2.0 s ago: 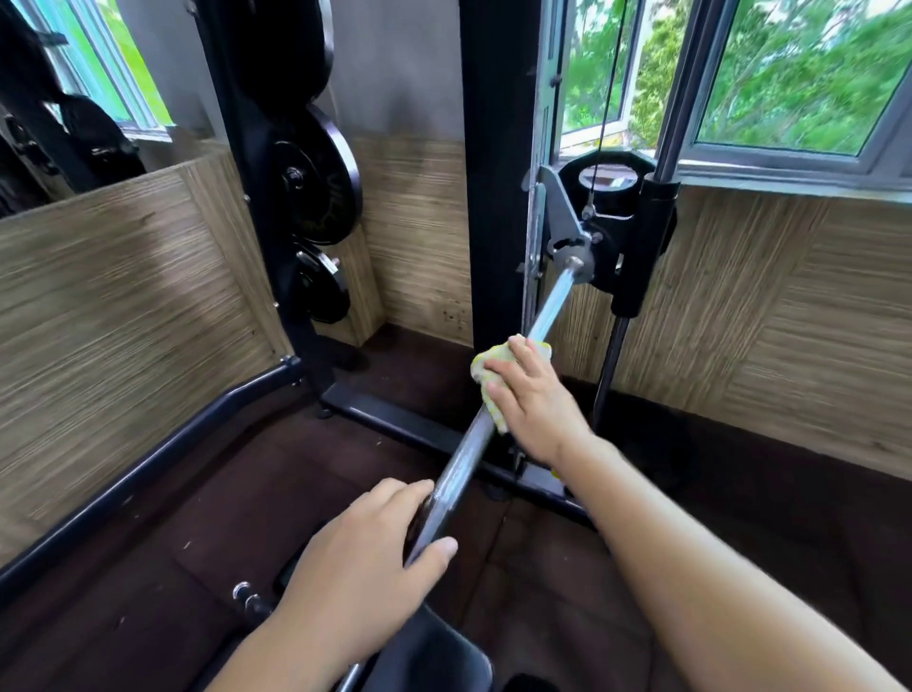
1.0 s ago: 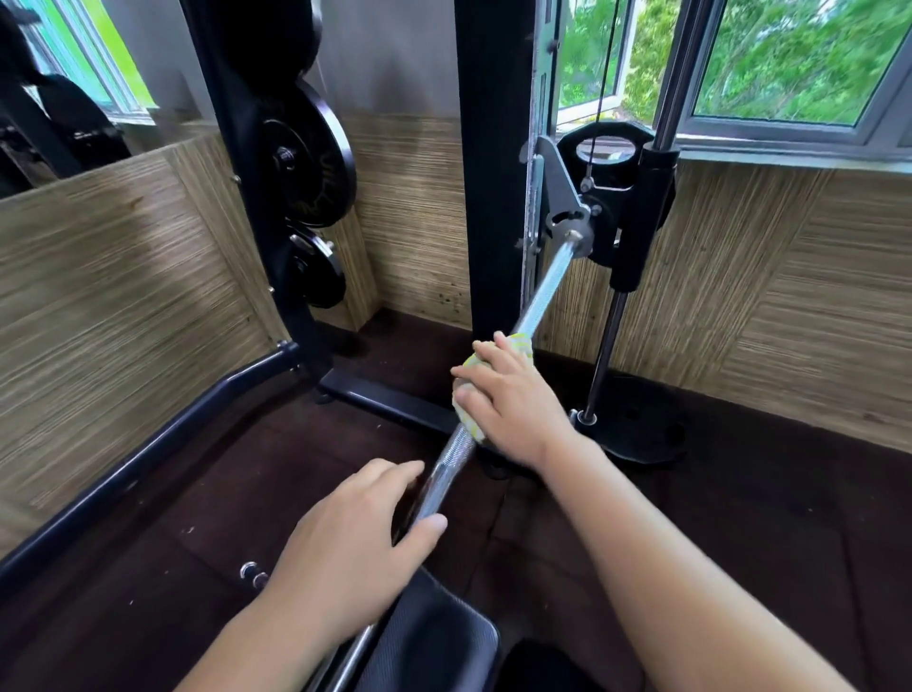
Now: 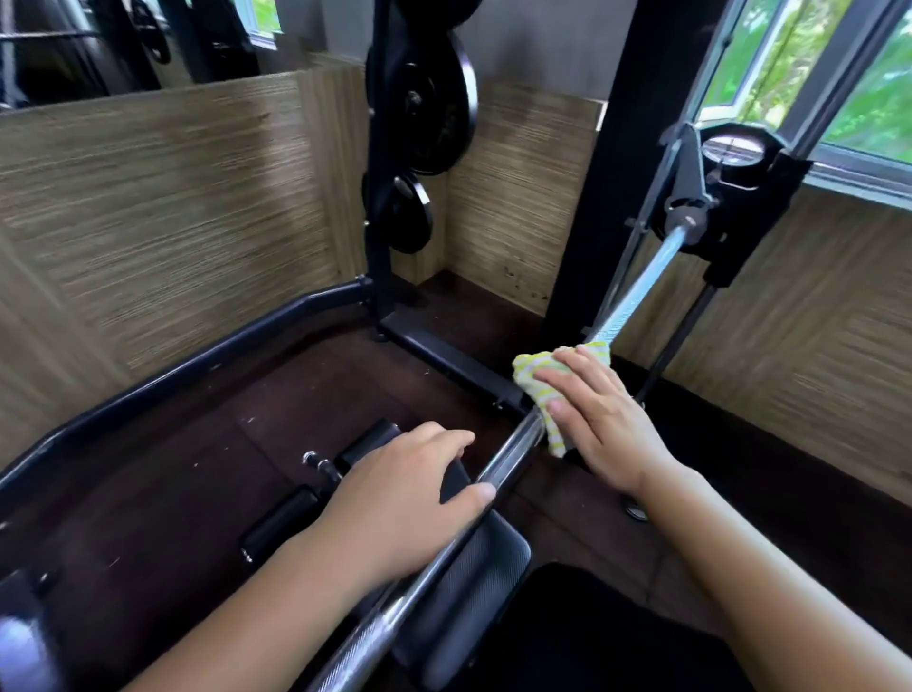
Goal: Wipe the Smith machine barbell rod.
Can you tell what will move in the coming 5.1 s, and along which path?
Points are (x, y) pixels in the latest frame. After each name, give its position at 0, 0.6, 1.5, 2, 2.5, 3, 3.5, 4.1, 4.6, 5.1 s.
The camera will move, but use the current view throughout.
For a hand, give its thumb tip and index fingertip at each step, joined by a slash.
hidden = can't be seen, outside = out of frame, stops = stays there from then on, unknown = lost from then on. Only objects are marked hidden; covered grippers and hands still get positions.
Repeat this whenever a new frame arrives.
yellow and white striped rag: (550, 382) (457, 519) hidden hidden hidden hidden hidden hidden hidden hidden
left hand: (494, 476)/(477, 417) outside/(210, 687) unknown
right hand: (553, 399)/(541, 374) (454, 542)/(442, 483) unknown

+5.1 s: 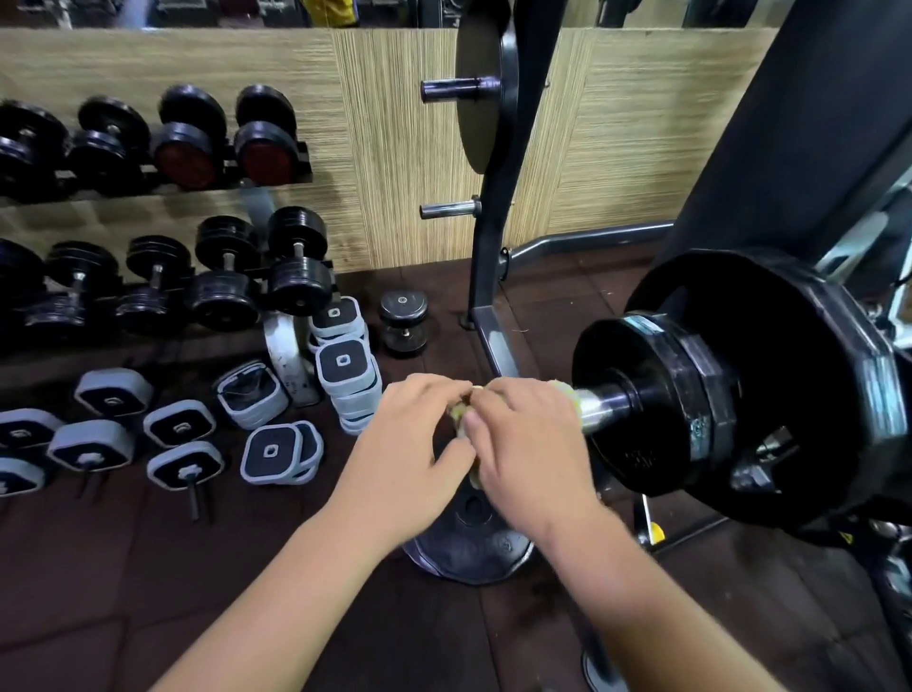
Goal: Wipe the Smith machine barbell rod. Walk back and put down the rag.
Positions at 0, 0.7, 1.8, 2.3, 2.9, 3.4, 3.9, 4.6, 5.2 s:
yellow and white striped rag: (513, 405) (533, 410) (562, 402) (518, 412) (515, 405) (540, 444) (534, 366) (205, 437) outside
left hand: (468, 433)/(475, 384) (465, 443)/(480, 396) (474, 446)/(471, 398) (464, 448)/(469, 400) (461, 448)/(465, 399) (463, 448)/(467, 398) (460, 433)/(446, 382) (147, 499)/(134, 442) outside
right hand: (487, 406)/(484, 404) (504, 446)/(509, 394) (513, 435)/(518, 390) (491, 451)/(487, 403) (483, 428)/(479, 396) (557, 492)/(535, 451) (576, 392)/(550, 349) (225, 434)/(181, 416) outside

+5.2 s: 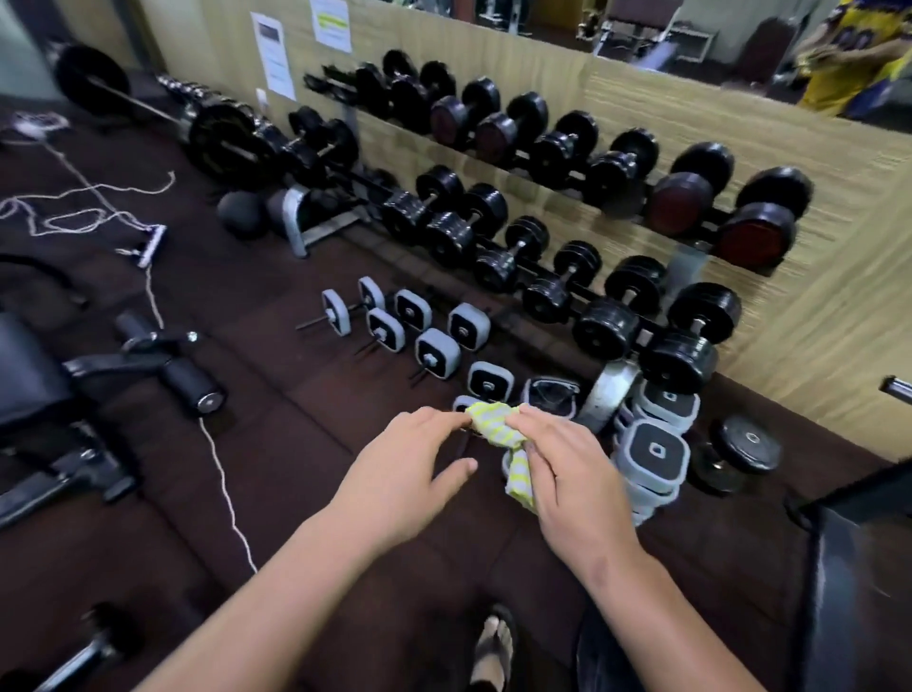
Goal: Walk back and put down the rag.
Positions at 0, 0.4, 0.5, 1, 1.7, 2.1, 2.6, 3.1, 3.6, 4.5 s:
yellow and white striped rag: (509, 439) (433, 325) (410, 301) (318, 231) (263, 150) (237, 115) (148, 90) (68, 75) (5, 64) outside
left hand: (471, 451)/(470, 404) (388, 343)/(378, 317) (367, 327)/(355, 304) (276, 244)/(267, 231) (227, 150)/(218, 143) (208, 111)/(199, 104) (125, 87)/(116, 83) (48, 79)/(37, 76) outside outside
right hand: (528, 439)/(503, 411) (450, 321)/(426, 306) (428, 301)/(406, 285) (332, 228)/(310, 213) (274, 147)/(260, 141) (248, 113)/(233, 108) (155, 84)/(140, 81) (75, 70)/(61, 69) (9, 60)/outside outside

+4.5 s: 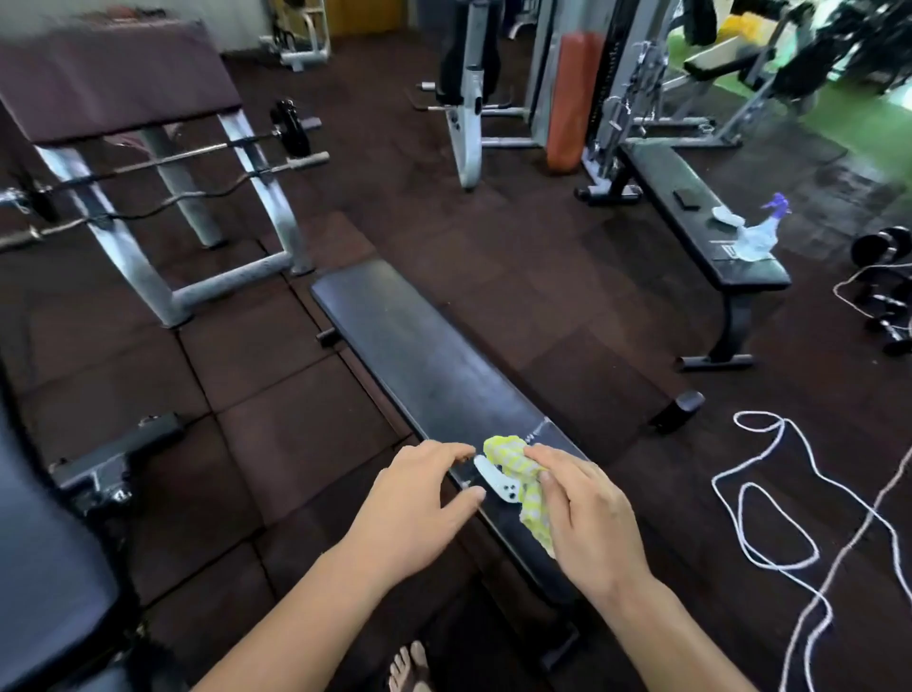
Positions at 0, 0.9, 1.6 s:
yellow and white striped rag: (523, 477) (470, 346) (475, 380)
left hand: (481, 487)/(476, 446) (445, 335)/(445, 324) (446, 374)/(448, 369)
right hand: (549, 474)/(525, 451) (483, 346)/(475, 333) (481, 380)/(476, 378)

